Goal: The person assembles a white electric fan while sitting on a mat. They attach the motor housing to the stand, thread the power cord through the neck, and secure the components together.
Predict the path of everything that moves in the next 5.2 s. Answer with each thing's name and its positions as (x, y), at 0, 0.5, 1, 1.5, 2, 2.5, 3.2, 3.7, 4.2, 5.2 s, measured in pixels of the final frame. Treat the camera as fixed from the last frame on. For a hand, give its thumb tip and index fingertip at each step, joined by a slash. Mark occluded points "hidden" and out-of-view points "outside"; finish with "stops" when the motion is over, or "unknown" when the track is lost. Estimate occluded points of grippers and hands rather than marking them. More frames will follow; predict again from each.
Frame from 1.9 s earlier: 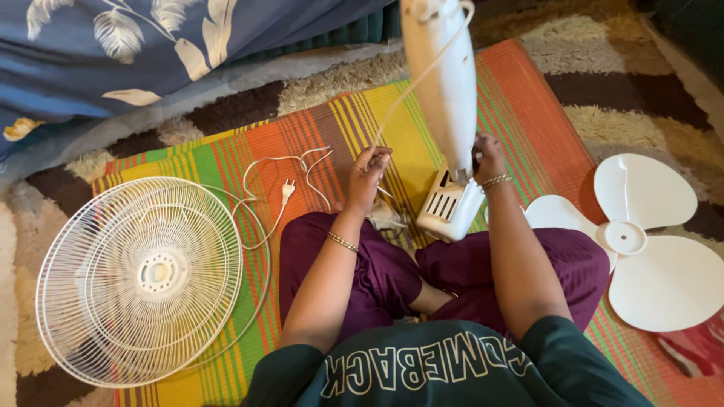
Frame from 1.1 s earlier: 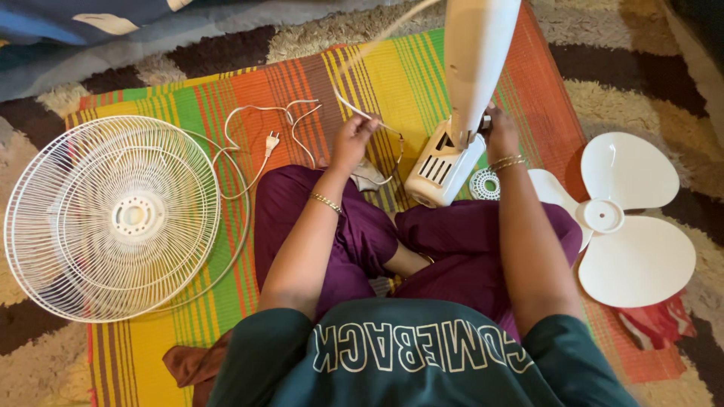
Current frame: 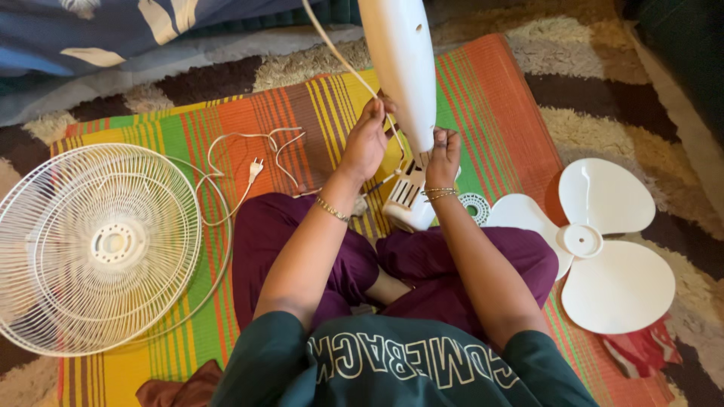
white fan stand with motor housing: (412, 102) (395, 75) (409, 63) (403, 72) stops
white power cord with plug: (376, 97) (364, 73) (342, 83) (352, 91) (372, 141) (387, 151) (381, 153) (384, 151) (392, 150) (415, 140)
left hand: (378, 106)/(388, 113) (373, 89)/(380, 74) (348, 100)/(361, 102) (351, 99)/(370, 99) (367, 105)/(382, 94) (387, 130)/(398, 121) (371, 198)/(376, 185) (378, 189)/(381, 182) (380, 180)/(387, 181) (403, 256)/(400, 257)
right hand: (441, 132)/(436, 133) (427, 94)/(421, 99) (437, 74)/(430, 78) (374, 175)/(376, 147) (371, 183)/(368, 175) (385, 180)/(383, 175) (380, 156)/(380, 165) (389, 139)/(384, 154) (403, 144)/(388, 151) (421, 135)/(410, 145)

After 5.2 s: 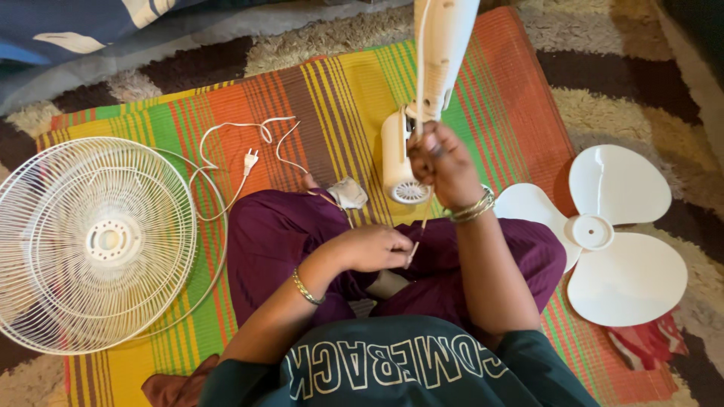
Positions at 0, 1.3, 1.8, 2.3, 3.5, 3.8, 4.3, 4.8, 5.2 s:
white fan stand with motor housing: (436, 74) (434, 69) (421, 73) (461, 83) (272, 92) (294, 102) (294, 102) (294, 102) (287, 102)
white power cord with plug: (421, 141) (706, 87) outside (633, 10) (430, 113) (418, 112) (476, 145) (531, 163) (434, 151)
left hand: (407, 260)/(403, 260) (470, 65)/outside (453, 82)/(374, 10) (486, 109)/(417, 24) (317, 108)/(259, 96) (446, 158)/(462, 135) (313, 63)/(325, 58) (194, 18)/outside (246, 94)/(258, 81)
right hand: (428, 136)/(416, 146) (691, 120)/(634, 125) outside/(718, 155) outside (470, 145)/(474, 140) (469, 150)/(472, 146) (516, 170)/(515, 163) (566, 181)/(564, 175) (462, 171)/(458, 158)

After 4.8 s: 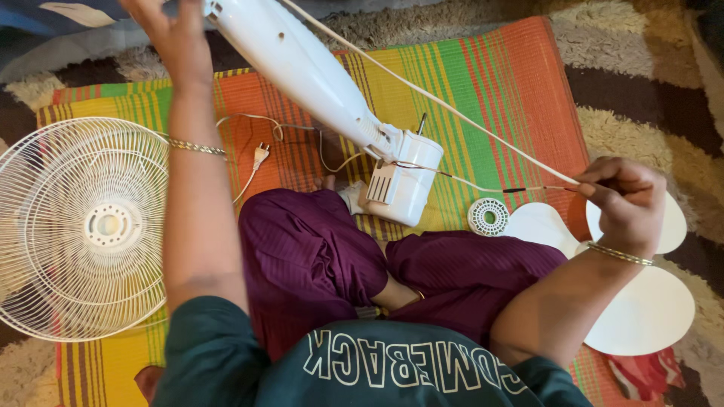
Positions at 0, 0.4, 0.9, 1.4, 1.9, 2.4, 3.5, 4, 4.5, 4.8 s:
white fan stand with motor housing: (317, 88) (307, 93) (294, 98) (301, 99) (410, 133) (448, 152) (433, 152) (434, 147) (432, 150) (433, 152)
white power cord with plug: (571, 181) (464, 159) (369, 154) (363, 151) (438, 118) stops
left hand: outside (260, 80)/(271, 65) (248, 86)/(265, 70) (254, 82)/(272, 68) (365, 127)/(370, 122) (408, 174)/(414, 148) (325, 113)/(369, 100) (328, 114)/(369, 100) (326, 116)/(365, 101) (326, 116)/(363, 115)
right hand: (589, 193)/(587, 187) (477, 173)/(472, 158) (404, 200)/(425, 161) (385, 187)/(429, 154) (516, 175)/(564, 154) (502, 143)/(515, 119) (365, 172)/(383, 119) (361, 168)/(383, 120) (361, 169)/(378, 120) (358, 170)/(374, 122)

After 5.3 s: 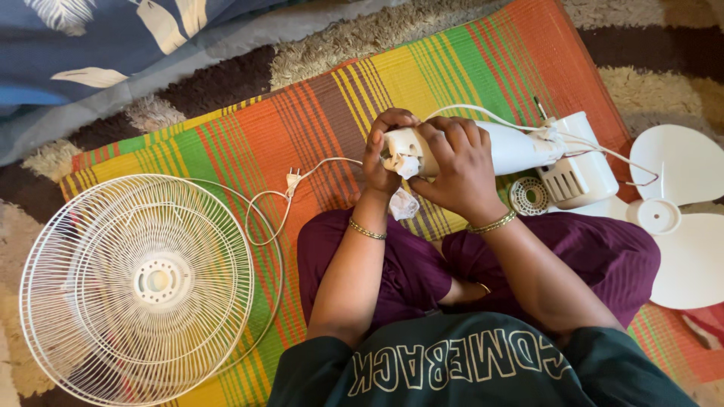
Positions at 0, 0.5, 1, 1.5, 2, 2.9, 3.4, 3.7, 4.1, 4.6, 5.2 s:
white fan stand with motor housing: (503, 150) (499, 151) (508, 149) (519, 154) (512, 155) (507, 153) (506, 154) (511, 154) (519, 155) (519, 154) (512, 155)
white power cord with plug: (515, 125) (515, 125) (500, 112) (485, 98) (473, 108) (472, 149) (472, 146) (482, 143) (484, 143) (482, 145) (472, 152)
left hand: (373, 134)/(403, 123) (364, 130)/(396, 121) (392, 139)/(393, 85) (399, 144)/(410, 92) (389, 142)/(407, 122) (383, 138)/(400, 109) (386, 140)/(402, 106) (393, 150)/(416, 123) (400, 165)/(424, 139) (406, 153)/(426, 130) (415, 161)/(433, 152)
right hand: (414, 177)/(422, 125) (399, 178)/(423, 129) (452, 141)/(443, 122) (431, 135)/(436, 131) (428, 137)/(437, 134) (415, 174)/(430, 141) (412, 186)/(426, 134) (424, 193)/(430, 138) (435, 199)/(434, 149) (428, 190)/(451, 144) (428, 194)/(450, 159)

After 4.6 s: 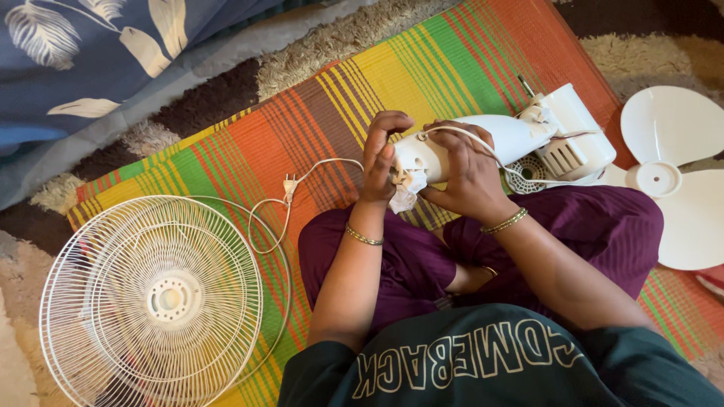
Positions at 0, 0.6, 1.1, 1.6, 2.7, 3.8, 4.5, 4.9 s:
white fan stand with motor housing: (506, 138) (498, 140) (491, 137) (487, 145) (478, 157) (486, 133) (474, 141) (473, 143)
white power cord with plug: (466, 133) (459, 141) (453, 144) (451, 150) (425, 164) (418, 93) (403, 104) (400, 108)
left hand: (391, 149)/(410, 124) (401, 157)/(420, 145) (361, 136)/(392, 134) (364, 140)/(392, 151) (353, 145)/(377, 156) (365, 113)/(369, 120) (368, 138)/(376, 139) (370, 141)/(375, 141)
right hand: (420, 184)/(436, 136) (420, 188)/(437, 151) (416, 208)/(429, 145) (416, 137)/(403, 125) (397, 152)/(405, 159) (413, 94)/(410, 85) (397, 107)/(397, 100) (393, 112)/(393, 107)

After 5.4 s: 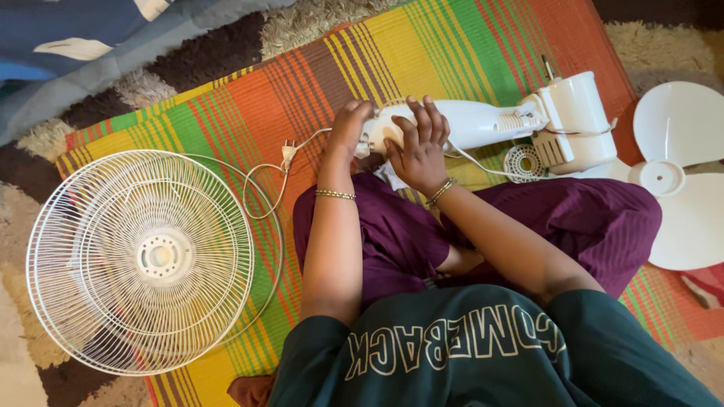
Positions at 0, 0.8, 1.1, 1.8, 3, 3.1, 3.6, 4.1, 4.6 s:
white fan stand with motor housing: (475, 124) (482, 120) (479, 120) (467, 125) (468, 129) (470, 127) (477, 132) (490, 145) (495, 145)
white power cord with plug: (458, 150) (398, 118) (394, 122) (397, 132) (409, 137) (409, 137) (429, 185) stops
left hand: (370, 101)/(375, 109) (368, 106)/(374, 111) (365, 106)/(373, 111) (369, 86)/(375, 106) (367, 83)/(350, 83) (365, 85)/(348, 82) (389, 129)/(390, 143) (394, 165)/(392, 168) (403, 165)/(409, 154)
right hand: (388, 140)/(396, 119) (381, 106)/(384, 110) (373, 112)/(380, 107) (389, 110)/(392, 107) (393, 124)/(398, 122) (392, 121)/(394, 115) (489, 112)/(502, 76) (603, 85)/(618, 85) (597, 84)/(635, 82)

